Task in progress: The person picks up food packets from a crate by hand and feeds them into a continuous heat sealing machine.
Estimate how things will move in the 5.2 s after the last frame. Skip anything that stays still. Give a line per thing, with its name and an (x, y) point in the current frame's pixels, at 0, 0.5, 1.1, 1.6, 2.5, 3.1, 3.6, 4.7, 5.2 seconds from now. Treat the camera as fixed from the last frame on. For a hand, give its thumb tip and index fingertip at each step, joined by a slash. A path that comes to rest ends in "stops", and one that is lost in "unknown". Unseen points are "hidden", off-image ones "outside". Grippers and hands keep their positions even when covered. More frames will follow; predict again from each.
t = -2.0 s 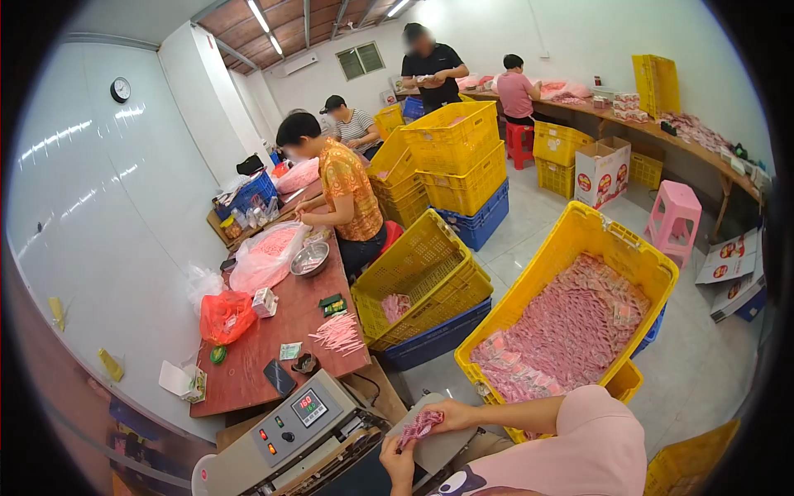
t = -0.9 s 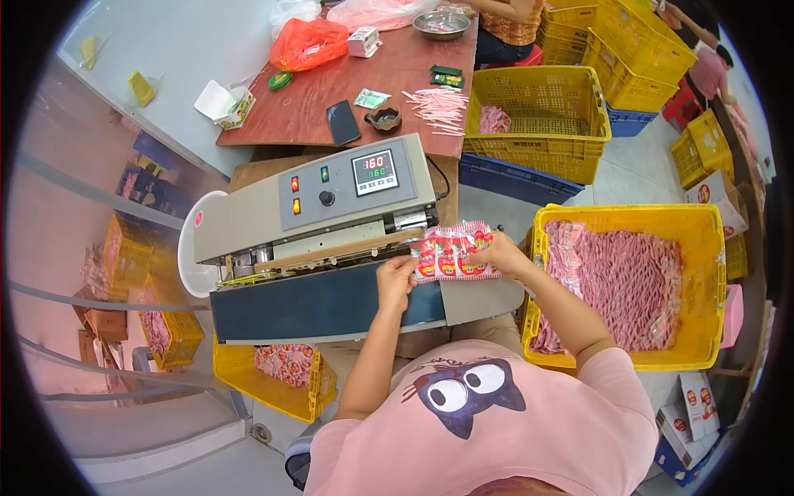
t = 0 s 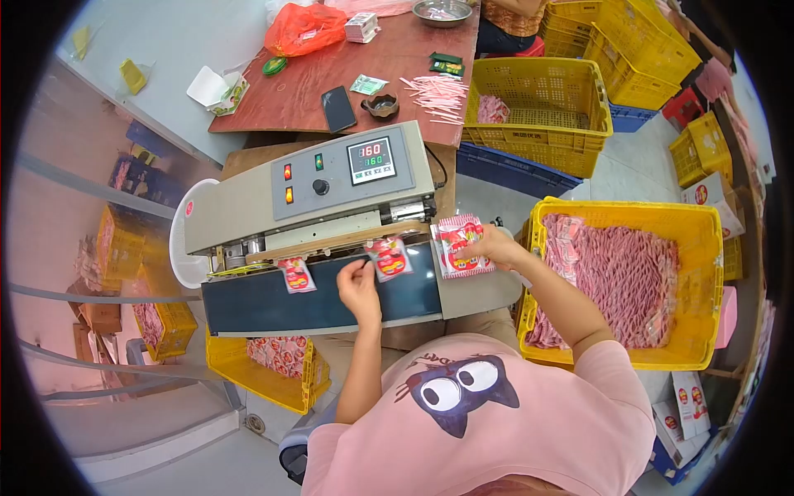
pink and red food packet: (390, 258) (314, 271) (314, 271) (314, 271) hidden hidden hidden hidden hidden
pink and red food packet: hidden (417, 251) (327, 269) (327, 269) (327, 269) hidden hidden hidden hidden
pink and red food packet: hidden hidden (430, 248) (346, 267) (346, 267) (346, 267) hidden hidden hidden
pink and red food packet: hidden hidden hidden (442, 248) (313, 272) (313, 272) hidden hidden hidden
pink and red food packet: hidden hidden hidden hidden (412, 253) (308, 294) (308, 294) hidden hidden
pink and red food packet: hidden hidden hidden hidden hidden (436, 248) (351, 265) (351, 265) hidden
left hand: (367, 262)/(364, 263) (401, 254)/(404, 254) (413, 249)/(414, 249) (433, 246)/(435, 247) (402, 253)/(403, 254) (421, 249)/(423, 251) (329, 275)/(323, 272) (254, 333)/(253, 331) (235, 242)/(239, 242)
right hand: (458, 257)/(453, 242) (454, 252)/(449, 238) (449, 249)/(446, 238) (453, 248)/(446, 239) (450, 245)/(446, 243) (436, 243)/(436, 239) (525, 273)/(518, 271) (603, 233)/(602, 223) (598, 272)/(603, 263)

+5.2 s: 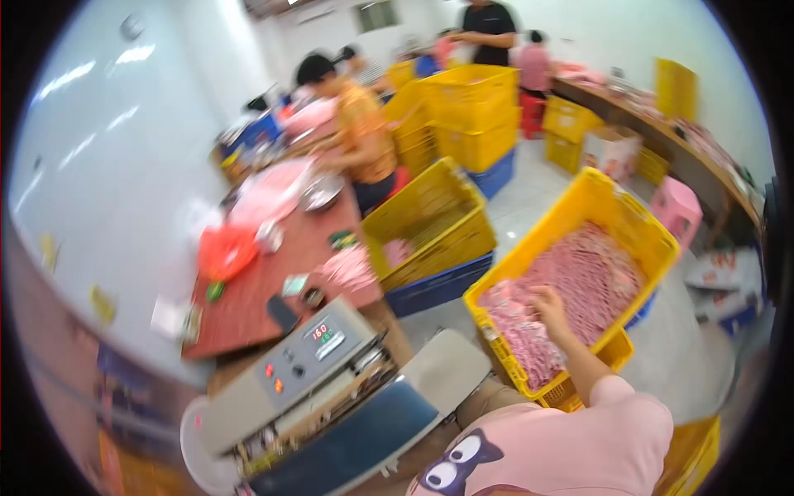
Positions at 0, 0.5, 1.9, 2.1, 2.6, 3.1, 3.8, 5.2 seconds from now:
pink and red food packet: hidden hidden (433, 404) (427, 382) (413, 369) (381, 397) (319, 439) hidden
left hand: (249, 440)/(252, 441) (328, 471)/(315, 480) (418, 405)/(415, 408) (423, 388)/(422, 389) (406, 375)/(409, 377) (368, 405)/(370, 407) (372, 441)/(373, 443) (400, 435)/(401, 436)
right hand: (531, 299)/(531, 290) (418, 371)/(404, 356) (428, 401)/(427, 404) (434, 381)/(432, 382) (424, 368)/(420, 369) (418, 391)/(414, 391) (504, 316)/(514, 300) (504, 317)/(507, 301)

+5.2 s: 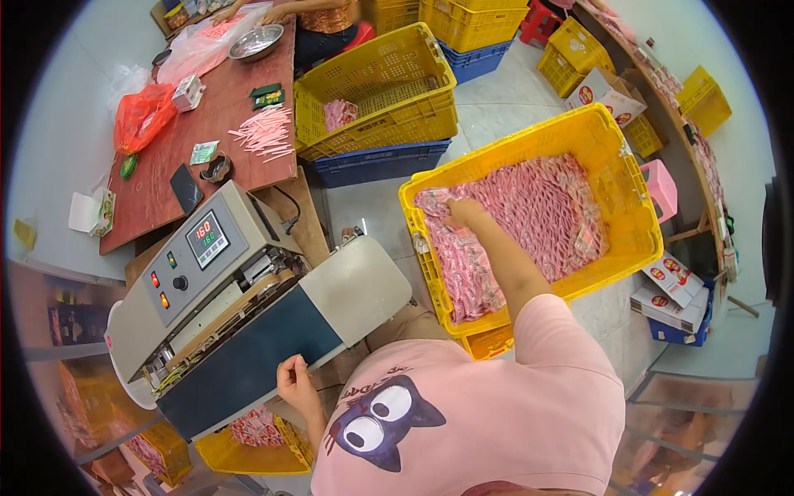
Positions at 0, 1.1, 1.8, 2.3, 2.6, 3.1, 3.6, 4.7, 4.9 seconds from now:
bunch of pink food packets: (437, 205) (443, 205) (382, 285) (331, 286) (328, 285) (328, 288) (336, 290) (347, 286) (348, 286)
left hand: (299, 359)/(301, 360) (304, 361)/(305, 363) (389, 303)/(360, 254) (349, 297)/(323, 275) (346, 294)/(308, 266) (335, 301)/(299, 274) (334, 303)/(315, 283) (347, 303)/(328, 284) (349, 300)/(328, 279)
right hand: (444, 224)/(452, 206) (459, 201)/(455, 197) (383, 281)/(371, 268) (335, 295)/(328, 268) (334, 303)/(325, 270) (336, 303)/(325, 272) (340, 306)/(332, 272) (357, 301)/(343, 270) (355, 303)/(342, 270)

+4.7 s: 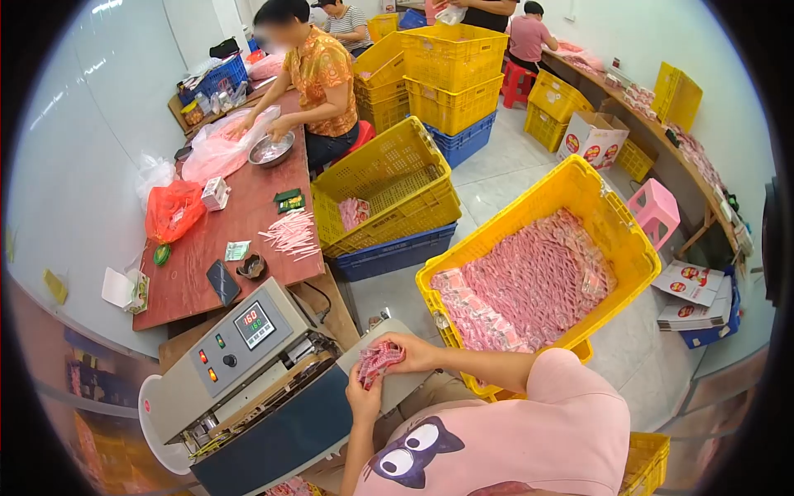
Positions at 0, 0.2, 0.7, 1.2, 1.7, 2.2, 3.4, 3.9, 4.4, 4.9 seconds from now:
left hand: (380, 375)/(362, 361) (381, 372)/(362, 356) (371, 372)/(350, 356) (374, 364)/(349, 348) (374, 368)/(358, 356) (377, 365)/(360, 354) (373, 369)/(361, 358) stops

